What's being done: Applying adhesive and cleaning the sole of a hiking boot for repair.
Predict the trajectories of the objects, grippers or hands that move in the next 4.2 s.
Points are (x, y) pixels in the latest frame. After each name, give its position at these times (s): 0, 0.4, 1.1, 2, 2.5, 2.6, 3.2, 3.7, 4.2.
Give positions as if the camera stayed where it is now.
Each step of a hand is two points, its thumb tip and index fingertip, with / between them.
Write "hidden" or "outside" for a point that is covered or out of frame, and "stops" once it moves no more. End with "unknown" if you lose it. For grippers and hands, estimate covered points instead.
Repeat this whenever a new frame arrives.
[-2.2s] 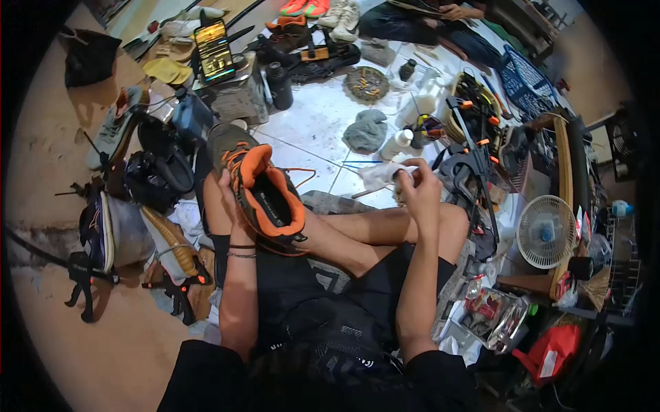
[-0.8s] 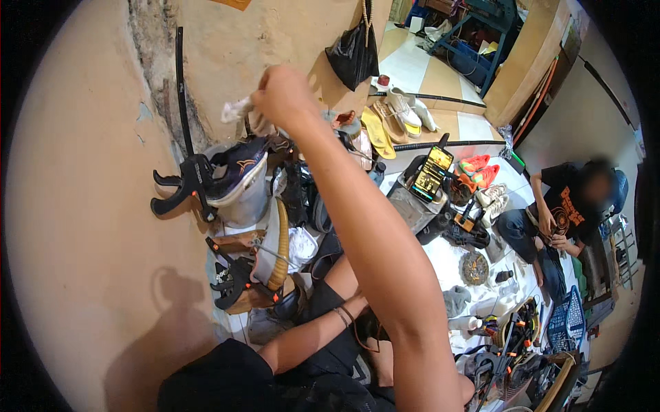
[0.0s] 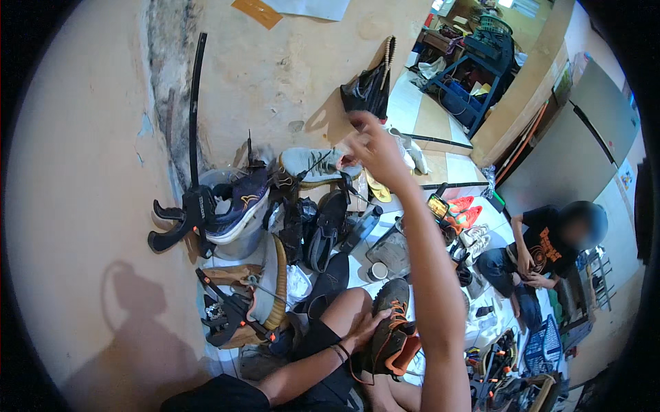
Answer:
olive hiking boot with orange lining: (393, 330) (393, 340) (422, 390) (406, 406) (387, 409) stops
left hand: (387, 310)/(393, 318) (391, 333)/(397, 319) (425, 397)/(443, 366) (424, 393)/(426, 378) (401, 395)/(395, 390) (400, 396)/(395, 390) (395, 400)/(401, 393) (411, 400)/(403, 393) (410, 391)/(402, 386)
right hand: (349, 140)/(352, 121) (389, 387)/(388, 382) (394, 411)/(402, 394) (398, 402)/(397, 389) (392, 406)/(388, 394) (391, 406)/(386, 395) (388, 402)/(381, 391) (395, 408)/(389, 398) (398, 408)/(392, 399)

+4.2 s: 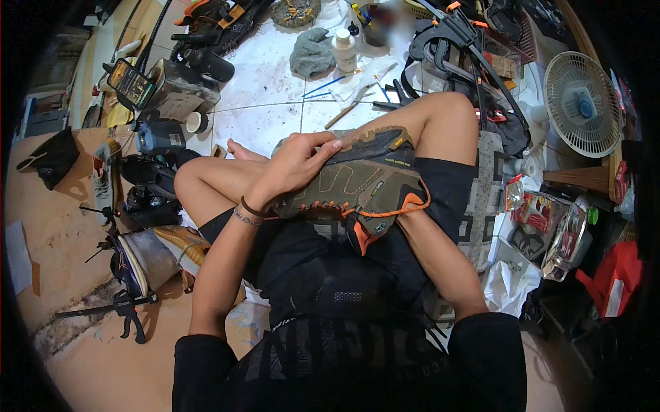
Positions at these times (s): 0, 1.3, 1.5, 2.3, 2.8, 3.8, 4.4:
olive hiking boot with orange lining: (356, 181) (352, 177) (361, 173) (364, 139) (261, 80) (278, 104) (278, 104)
olive hiking boot with orange lining: (204, 15) (204, 15) (204, 15) (204, 15) (204, 15) (206, 14) outside
black spring clamp: hidden hidden hidden (186, 43) (186, 43) (186, 43) (169, 35)
left hand: (338, 146)/(331, 148) (246, 178)/(278, 152) (244, 171)/(293, 150) (302, 124)/(280, 100) (213, 96)/(212, 98) (226, 97)/(229, 94) (231, 95)/(231, 93)
right hand: (385, 159)/(371, 155) (373, 141)/(366, 136) (378, 141)/(371, 135) (371, 152)/(364, 138) (396, 208)/(387, 189) (204, 18)/(200, 11) (183, 1)/outside

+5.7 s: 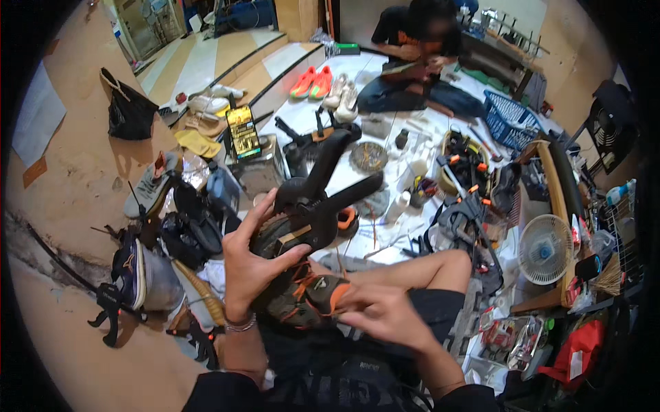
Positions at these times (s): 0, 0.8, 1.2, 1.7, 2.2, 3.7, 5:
olive hiking boot with orange lining: (292, 273) (323, 320) (311, 311) (292, 302) (302, 296) (295, 265) (281, 258)
black spring clamp: (322, 196) (357, 236) (483, 160) (448, 140) hidden hidden hidden
black rubber pad: (289, 237) (327, 285) (325, 272) (304, 263) (319, 249) hidden hidden
left hand: (303, 245)/(270, 190) (325, 291)/(316, 251) (313, 273)/(305, 252) (290, 259)/(287, 251) (303, 253)/(300, 243) (277, 232)/(267, 213) (277, 220)/(268, 210)
right hand: (348, 317)/(349, 288) (347, 211)/(347, 213) (500, 154)/(501, 124) (443, 141)/(441, 127) (322, 262)/(325, 232) (318, 306)/(327, 304) (410, 172)/(413, 167)

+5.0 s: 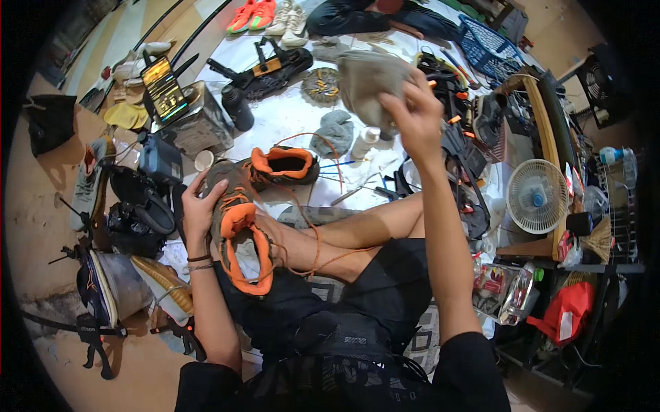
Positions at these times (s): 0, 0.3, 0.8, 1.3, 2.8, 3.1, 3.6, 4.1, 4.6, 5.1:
olive hiking boot with orange lining: (237, 227) (242, 223) (238, 221) (284, 237) (296, 218) (308, 218) (298, 228) (298, 231) (260, 223) (228, 219)
crumpled whitish sock: hidden hidden hidden hidden hidden hidden hidden hidden (108, 259) (107, 276)
gray cloth wad: (371, 88) (354, 118) (355, 112) stops
left hand: (223, 183)/(212, 171) (228, 176)/(221, 164) (220, 180)/(207, 169) (276, 183)/(253, 163) (75, 292)/(80, 299) (110, 251)/(113, 249) (120, 235)/(115, 237) (111, 238)/(106, 237) (121, 270)/(105, 268) (97, 308)/(83, 304)
right hand: (384, 104)/(387, 98) (339, 110)/(350, 107) (269, 273)/(268, 268) (300, 251)/(293, 236) (283, 245)/(273, 236) (288, 243)/(278, 236) (309, 231)/(301, 225) (332, 239)/(328, 234) (300, 251)/(289, 240) (248, 246)/(246, 241)

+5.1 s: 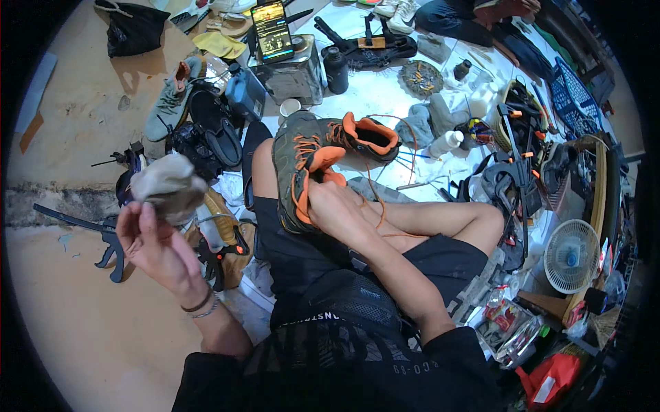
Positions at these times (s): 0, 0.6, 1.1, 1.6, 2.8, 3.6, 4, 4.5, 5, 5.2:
olive hiking boot with orange lining: (361, 138) (361, 138) (361, 138) (361, 138) (358, 143) (344, 132) (353, 138) stops
olive hiking boot with orange lining: (302, 170) (325, 182) (312, 181) (298, 177) (306, 169) (298, 175) (294, 199) (291, 233) (310, 249) (306, 247)
crumpled whitish sock: (168, 185) (368, 189) (361, 127) hidden hidden hidden hidden hidden hidden hidden
left hand: (145, 212)/(131, 205) (358, 175)/(360, 159) (316, 174)/(326, 166) (312, 175)/(324, 169) (309, 178)/(321, 168) (297, 184)/(310, 175) (281, 235)/(292, 233) (296, 207)/(286, 155) (264, 207)/(258, 166) (219, 183)/(232, 159)
right hand: (313, 200)/(312, 195) (362, 197)/(375, 167) (379, 134)/(385, 125) (362, 149)/(363, 148) (349, 165)/(362, 147) (345, 140)/(355, 137) (304, 166)/(309, 143) (290, 226)/(305, 176) (319, 261)/(327, 189) (357, 280)/(348, 219)

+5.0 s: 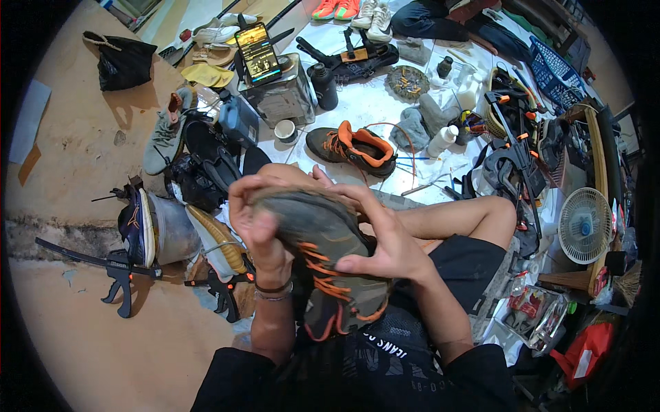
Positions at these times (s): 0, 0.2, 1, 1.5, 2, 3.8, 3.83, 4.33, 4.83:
olive hiking boot with orange lining: (325, 257) (320, 259) (333, 229) (340, 219) (366, 164) (376, 154) (381, 153) (378, 163) (376, 158)
left hand: (271, 218)/(261, 179) (222, 202)/(233, 177) (316, 205)/(270, 144) (318, 188)/(296, 152) (362, 173)/(346, 141) (384, 167)/(370, 141) (384, 168)/(371, 140) (385, 189)/(367, 155) (382, 185)/(357, 143)
right hand: (335, 269)/(334, 194) (378, 286)/(359, 225) (400, 259)/(386, 222) (396, 238)/(387, 209) (418, 176)/(411, 163) (402, 156)/(413, 132) (410, 149)/(415, 131) (407, 182)/(412, 147) (404, 184)/(408, 146)

